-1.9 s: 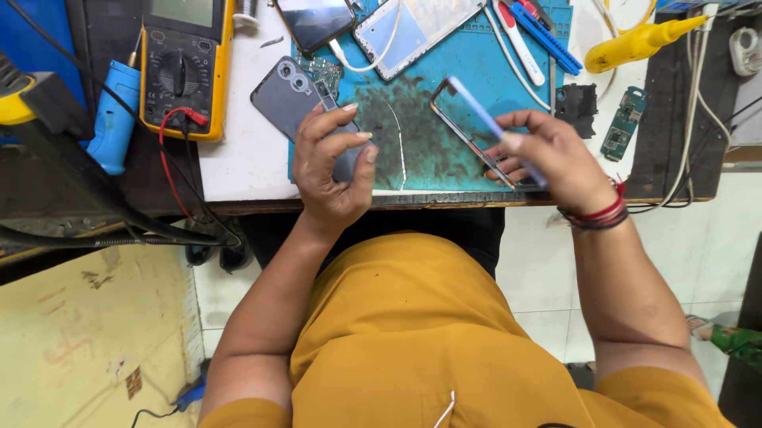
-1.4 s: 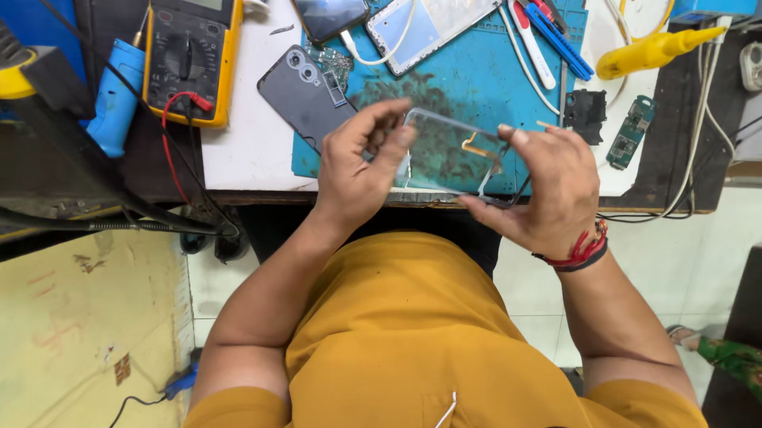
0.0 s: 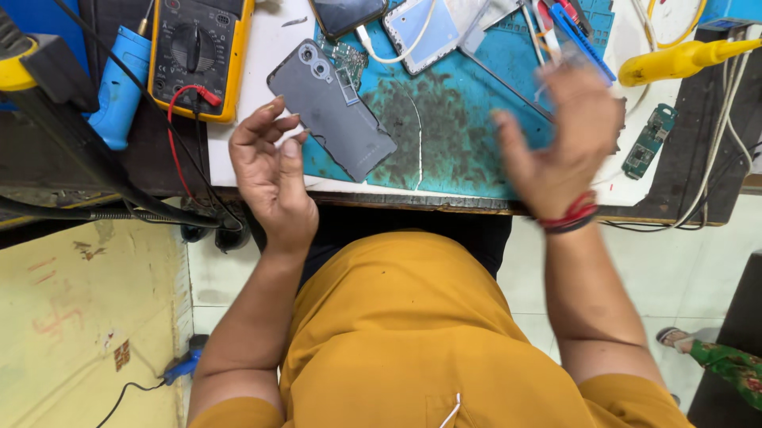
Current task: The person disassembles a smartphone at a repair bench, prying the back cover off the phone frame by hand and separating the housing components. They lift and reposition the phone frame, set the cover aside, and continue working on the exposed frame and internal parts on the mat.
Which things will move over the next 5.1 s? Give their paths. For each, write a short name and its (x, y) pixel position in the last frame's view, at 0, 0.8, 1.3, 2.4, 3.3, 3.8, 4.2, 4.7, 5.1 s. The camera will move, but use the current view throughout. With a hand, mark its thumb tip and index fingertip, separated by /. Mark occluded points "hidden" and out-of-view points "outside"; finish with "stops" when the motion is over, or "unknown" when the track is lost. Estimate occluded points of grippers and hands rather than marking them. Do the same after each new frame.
dark gray phone back cover: (331, 111) (352, 97) (355, 101) (384, 103) (334, 45) (400, 127) (405, 146) (407, 153) (423, 152)
small SIM card tray: (346, 86) (362, 78) (357, 113) (260, 57) stops
left hand: (292, 142)/(272, 119) (333, 133)/(313, 99) (345, 97)/(345, 98) (397, 101)/(399, 95) (328, 47)/(341, 62) (403, 109)/(389, 86) (403, 107)/(408, 109) (405, 116)/(407, 118) (415, 116)/(415, 119)
right hand: (493, 105)/(539, 65) (366, 119)/(383, 76) (384, 127)/(378, 106) (421, 101)/(430, 91) (424, 126)/(417, 114) (429, 133)/(435, 129) (516, 44)/outside (437, 122)/(423, 111) (477, 82)/(443, 117)

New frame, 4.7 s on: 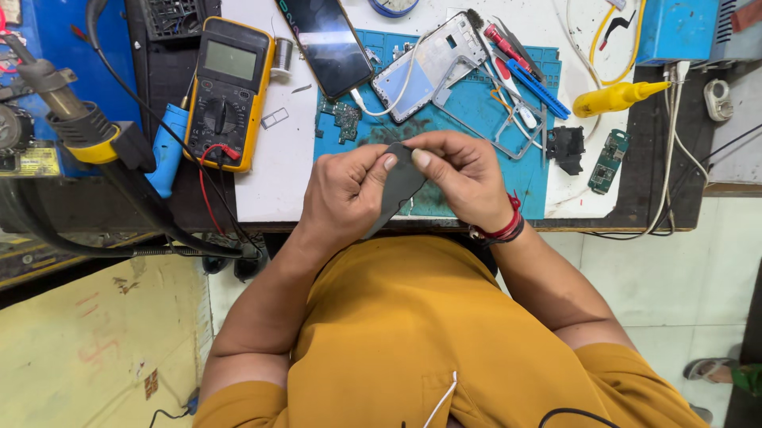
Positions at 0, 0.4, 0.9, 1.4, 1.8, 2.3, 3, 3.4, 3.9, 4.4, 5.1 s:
dark gray phone back cover: (393, 188) (407, 187) (388, 167) (383, 166) (389, 165) (374, 157) (358, 155) (358, 158) (346, 135) (348, 124) (341, 124)
left hand: (394, 155)/(396, 156) (402, 154)/(403, 157) (372, 127)/(380, 131) (389, 144)/(389, 143) (395, 148)/(389, 145) (375, 131)/(374, 129) (360, 128)/(362, 128) (351, 131)/(359, 137) (329, 116)/(338, 120) (376, 141)/(388, 136) (372, 141)/(384, 134)
right hand: (422, 158)/(410, 149) (453, 123)/(429, 151) (408, 174)/(410, 168) (422, 161)/(416, 159) (417, 160)/(427, 164) (466, 168)/(454, 173) (689, 132)/(670, 131) (535, 92)/(558, 65) (424, 169)/(412, 162) (418, 175)/(408, 169) (416, 183)/(407, 165)

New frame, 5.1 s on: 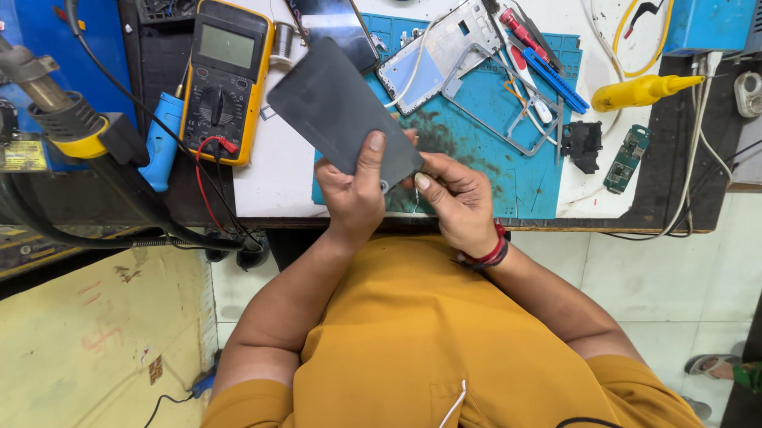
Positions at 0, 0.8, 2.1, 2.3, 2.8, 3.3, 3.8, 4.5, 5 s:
dark gray phone back cover: (344, 115) (334, 112) (324, 125) (371, 162) (377, 167) (373, 167) (366, 163) (367, 160) (368, 156)
blue utility knife: (555, 81) (555, 81) (555, 81) (555, 81) (548, 73) (545, 71) (550, 80) (482, 156) (480, 156)
left hand: (377, 134)/(389, 126) (355, 124)/(369, 90) (331, 135)/(340, 126) (389, 179)/(402, 176) (419, 205)/(414, 170) (413, 198)/(402, 153) (398, 199)/(404, 154) (403, 207)/(409, 164) (394, 204)/(410, 162)
right hand: (422, 179)/(413, 158) (572, 260)/(589, 258) (407, 204)/(409, 188) (426, 172)/(435, 148) (536, 73)/(536, 59) (535, 72)/(544, 61) (552, 79)/(548, 66) (447, 165)/(442, 149) (444, 171)/(440, 162)

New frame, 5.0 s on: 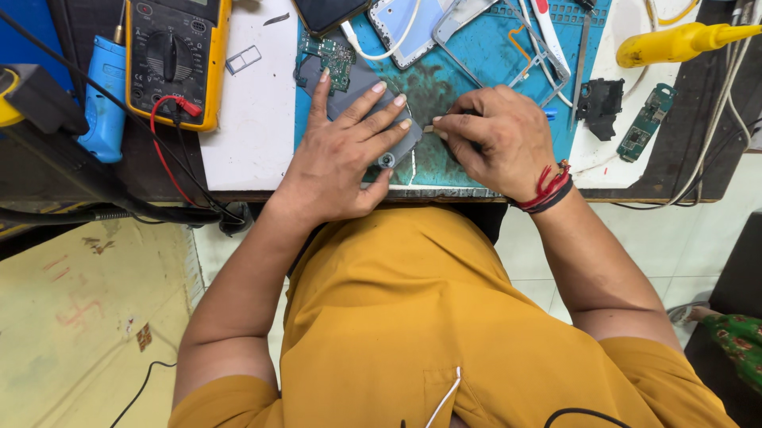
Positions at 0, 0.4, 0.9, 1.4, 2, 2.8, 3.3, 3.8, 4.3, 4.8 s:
blue utility knife: (491, 121) (490, 122) (492, 128) (491, 128) (489, 147) (463, 162) (441, 212) (455, 213) (487, 182) (484, 157)
left hand: (387, 171)/(405, 124) (387, 171)/(405, 126) (389, 172)/(407, 126) (389, 172)/(406, 128) (392, 172)/(407, 127) (395, 174)/(408, 126) (396, 173)/(409, 126) (411, 195)/(408, 168) (303, 227)/(291, 243) (286, 244)/(278, 237)
right hand: (444, 135)/(439, 124) (448, 136)/(436, 129) (448, 136)/(445, 126) (446, 139)/(442, 127) (449, 144)/(448, 134) (429, 160)/(431, 155) (406, 198)/(427, 204) (422, 192)/(433, 193) (461, 171)/(466, 155) (470, 159)/(465, 120)

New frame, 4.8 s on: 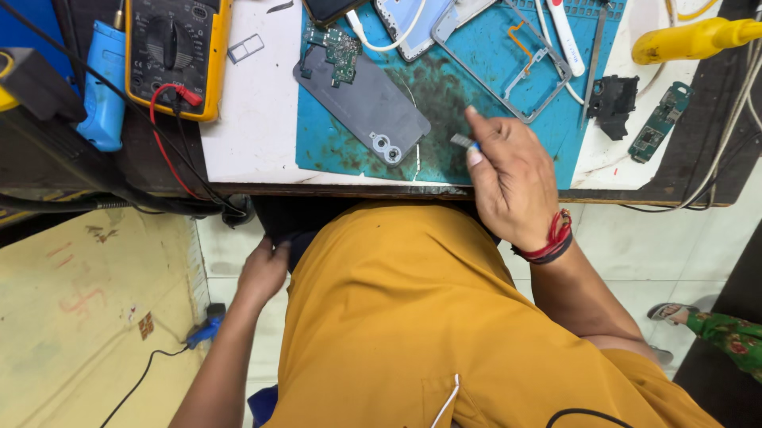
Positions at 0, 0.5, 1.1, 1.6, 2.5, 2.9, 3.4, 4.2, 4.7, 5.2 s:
left hand: (288, 237)/(280, 230) (384, 161)/(397, 115) (390, 165)/(396, 122) (390, 164)/(395, 121) (393, 167)/(396, 124) stops
right hand: (475, 156)/(472, 115) (447, 142)/(444, 128) (449, 146)/(443, 135) (446, 150)/(442, 138) (445, 146)/(442, 134) stops

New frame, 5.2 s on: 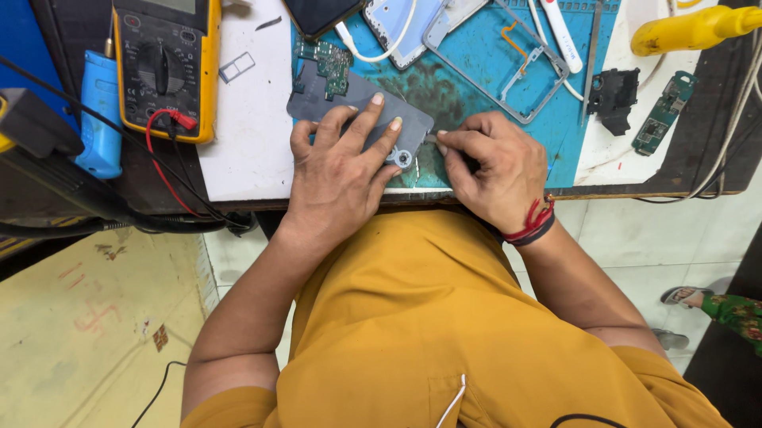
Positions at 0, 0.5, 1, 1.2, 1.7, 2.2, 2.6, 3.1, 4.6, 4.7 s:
left hand: (396, 170)/(394, 126) (397, 169)/(394, 127) (396, 169)/(394, 126) (398, 169)/(394, 126) (410, 166)/(396, 124) stops
right hand: (446, 145)/(444, 135) (447, 144)/(444, 134) (446, 146)/(444, 136) (451, 140)/(452, 128) (455, 132)/(450, 126) (456, 139)/(445, 133) stops

